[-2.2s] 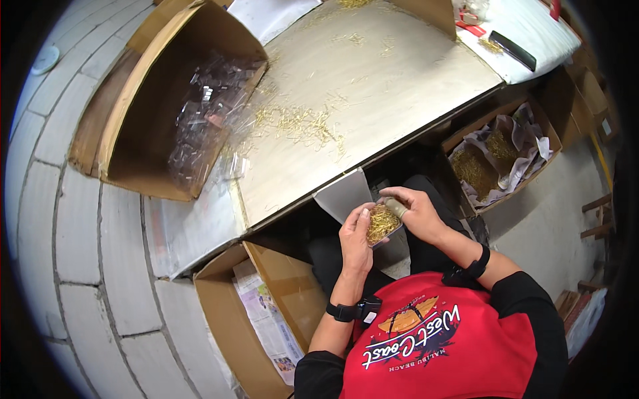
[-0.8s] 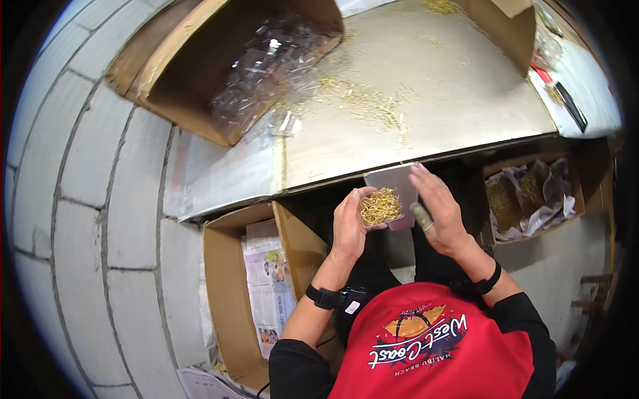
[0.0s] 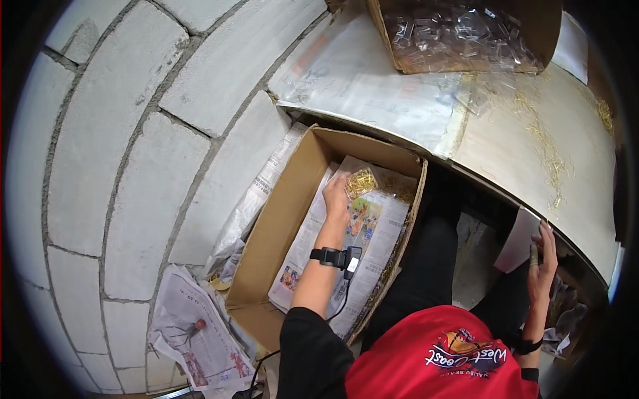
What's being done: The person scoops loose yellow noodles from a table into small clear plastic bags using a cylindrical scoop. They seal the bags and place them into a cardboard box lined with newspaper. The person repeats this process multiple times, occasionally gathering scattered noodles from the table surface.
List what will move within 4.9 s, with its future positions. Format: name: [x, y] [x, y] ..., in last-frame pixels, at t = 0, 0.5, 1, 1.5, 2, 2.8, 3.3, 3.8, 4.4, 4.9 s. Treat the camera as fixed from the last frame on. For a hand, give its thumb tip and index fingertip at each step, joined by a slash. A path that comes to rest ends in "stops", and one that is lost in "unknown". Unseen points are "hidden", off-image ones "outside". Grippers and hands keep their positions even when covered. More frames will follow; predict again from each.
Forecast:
small clear plastic box: [360, 183] [375, 180] hidden hidden hidden hidden hidden hidden hidden hidden
small clear plastic box: hidden hidden hidden [460, 79] [463, 248] [480, 274] [478, 275] [478, 283] [487, 265] [494, 258]
loose gold pins: [544, 150] [544, 150] [539, 130] [553, 168] [550, 178] [533, 261] hidden hidden hidden hidden
left hand: [343, 176]/[348, 174] [354, 179]/[353, 180] [414, 109]/[412, 106] [467, 79]/[451, 63] [455, 220]/[471, 229] [483, 247]/[489, 258] [474, 246]/[484, 253] [474, 258]/[478, 268] [488, 239]/[493, 248] [496, 233]/[500, 238]
right hand: [536, 248]/[541, 224] [530, 259]/[534, 237] [544, 167]/[552, 151] [549, 172]/[553, 157] [554, 162]/[555, 147] [545, 256]/[550, 245] [489, 283]/[492, 264] [500, 284]/[499, 271] [486, 280]/[500, 258] [503, 266]/[519, 247]

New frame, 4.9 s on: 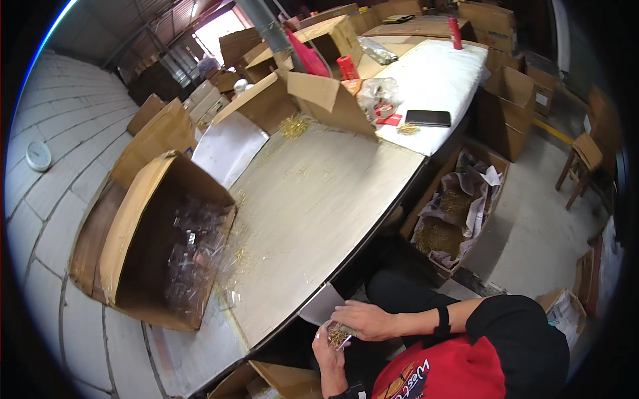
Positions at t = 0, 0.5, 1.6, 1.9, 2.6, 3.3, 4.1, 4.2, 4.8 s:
small clear plastic box: [338, 336] [351, 319] [371, 307] [365, 315] [347, 356] [374, 329] [365, 341] [362, 342] [350, 332]
left hand: [322, 327]/[331, 321] [334, 310]/[342, 303] [344, 305]/[363, 296] [348, 313]/[356, 304] [334, 350]/[345, 345] [353, 322]/[368, 317] [354, 335]/[362, 331] [352, 335]/[361, 330] [328, 329]/[343, 320]
right hand: [348, 331]/[333, 317] [354, 329]/[343, 311] [390, 280]/[383, 267] [379, 308]/[367, 294] [302, 263]/[297, 245] [306, 265]/[297, 251] [369, 320]/[362, 315] [366, 323]/[360, 317] [357, 328]/[342, 317]

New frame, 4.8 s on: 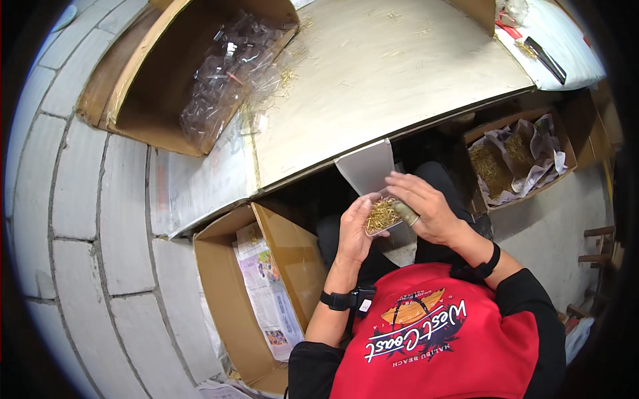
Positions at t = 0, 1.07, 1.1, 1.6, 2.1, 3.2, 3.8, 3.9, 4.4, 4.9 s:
small clear plastic box: [383, 213] [340, 205] [335, 205] [226, 252] [249, 248] hidden hidden hidden hidden hidden
small clear plastic box: hidden hidden hidden hidden hidden [276, 91] [306, 88] [256, 139] [301, 142] [316, 138]
loose gold pins: hidden hidden hidden hidden hidden hidden hidden [317, 88] [320, 89] [353, 101]
left hand: [360, 198]/[379, 195] [329, 195]/[334, 185] [324, 196]/[327, 187] [211, 260]/[217, 250] [248, 254]/[249, 254] [244, 158]/[233, 149] [251, 148]/[239, 136] [260, 132]/[254, 126] [289, 136]/[291, 131] [305, 130]/[306, 127]
right hand: [394, 212]/[386, 191] [362, 213]/[344, 186] [358, 211]/[340, 184] [401, 179]/[383, 156] [385, 187]/[364, 170] [288, 77]/[287, 61] [331, 95]/[324, 89] [330, 88]/[322, 84] [327, 86]/[323, 68] [392, 36]/[396, 26]

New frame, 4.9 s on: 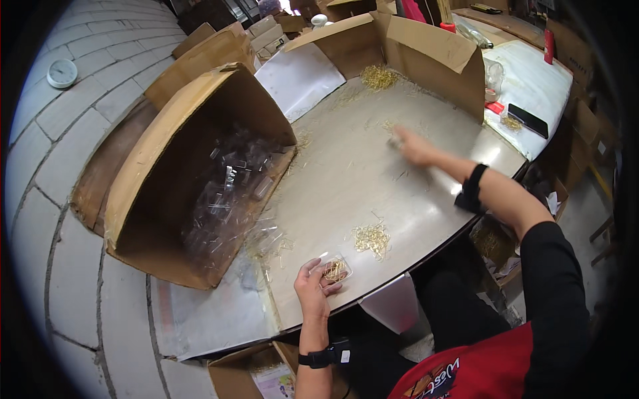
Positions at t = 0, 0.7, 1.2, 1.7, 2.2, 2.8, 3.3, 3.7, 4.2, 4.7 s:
small clear plastic box: [332, 270] [350, 330] [414, 326] [412, 329] [399, 338] [399, 338] [400, 339] [404, 330] [411, 322] [416, 337]
loose gold pins: [371, 238] [371, 238] [376, 303] hidden hidden hidden hidden hidden hidden hidden
left hand: [322, 267]/[321, 261] [323, 328]/[341, 319] [391, 318]/[406, 311] [388, 321]/[404, 316] [388, 332]/[394, 328] [385, 333]/[390, 330] [380, 327]/[391, 324] [383, 320]/[397, 318] [393, 314]/[403, 309] [400, 326]/[414, 325]
right hand: [393, 150]/[393, 136] [373, 215]/[370, 195] [363, 293]/[357, 271] [423, 326]/[407, 321] [460, 177]/[461, 159] [409, 104]/[415, 91] [322, 203]/[317, 181] [372, 252]/[360, 238] [370, 283]/[358, 268] [435, 317]/[424, 311]

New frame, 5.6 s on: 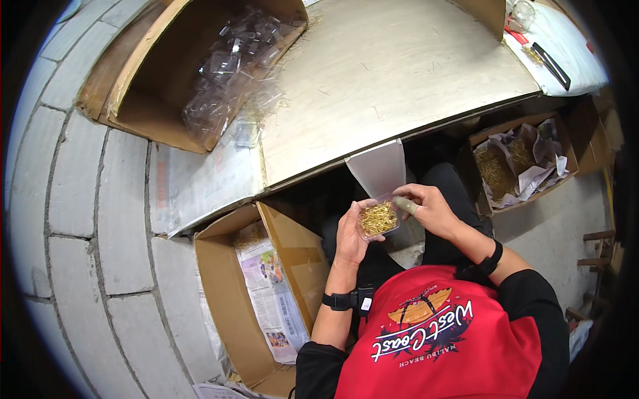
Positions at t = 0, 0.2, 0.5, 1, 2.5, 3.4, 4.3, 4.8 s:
small clear plastic box: [378, 218] [380, 219] [382, 219] [375, 212] [358, 204] [249, 234] [242, 255] [242, 255]
left hand: [359, 205]/[374, 202] [360, 207]/[375, 203] [361, 205]/[377, 203] [358, 200]/[370, 196] [341, 196]/[350, 187] [223, 244]/[229, 234] [258, 259]/[258, 260] [256, 276]/[259, 275]
right hand: [398, 202]/[395, 198] [391, 199]/[394, 203] [393, 207]/[394, 203] [392, 204]/[386, 187] [376, 216]/[362, 193] [350, 217]/[322, 201] [378, 223]/[354, 215] [391, 112]/[373, 101]

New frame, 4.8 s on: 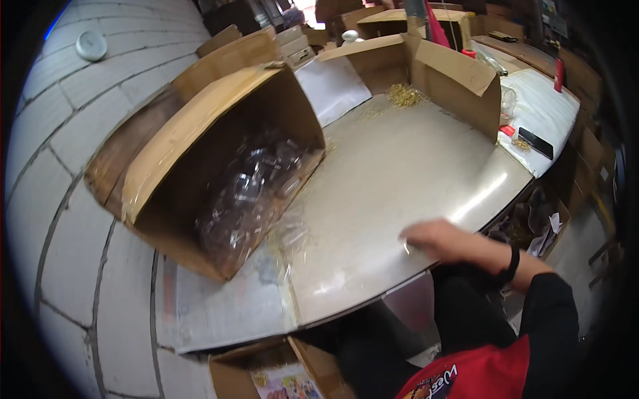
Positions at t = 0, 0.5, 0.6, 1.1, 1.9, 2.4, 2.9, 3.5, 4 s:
small clear plastic box: [269, 265] [269, 265] [269, 265] [268, 272] [335, 281] [391, 346] [426, 334] [427, 343] [423, 336]
left hand: [275, 396]/[277, 394] outside outside [268, 282]/[255, 276] [308, 288]/[320, 268] [372, 342]/[381, 335] [403, 326]/[416, 319] [408, 332]/[419, 328] [405, 327]/[416, 324]
right hand: [419, 245]/[403, 237] [369, 115]/[376, 105] [344, 129]/[347, 118] [365, 203]/[353, 190] [368, 254]/[355, 236] [374, 253]/[365, 238] [429, 301]/[416, 290] [322, 191]/[320, 175] [371, 252]/[358, 240]

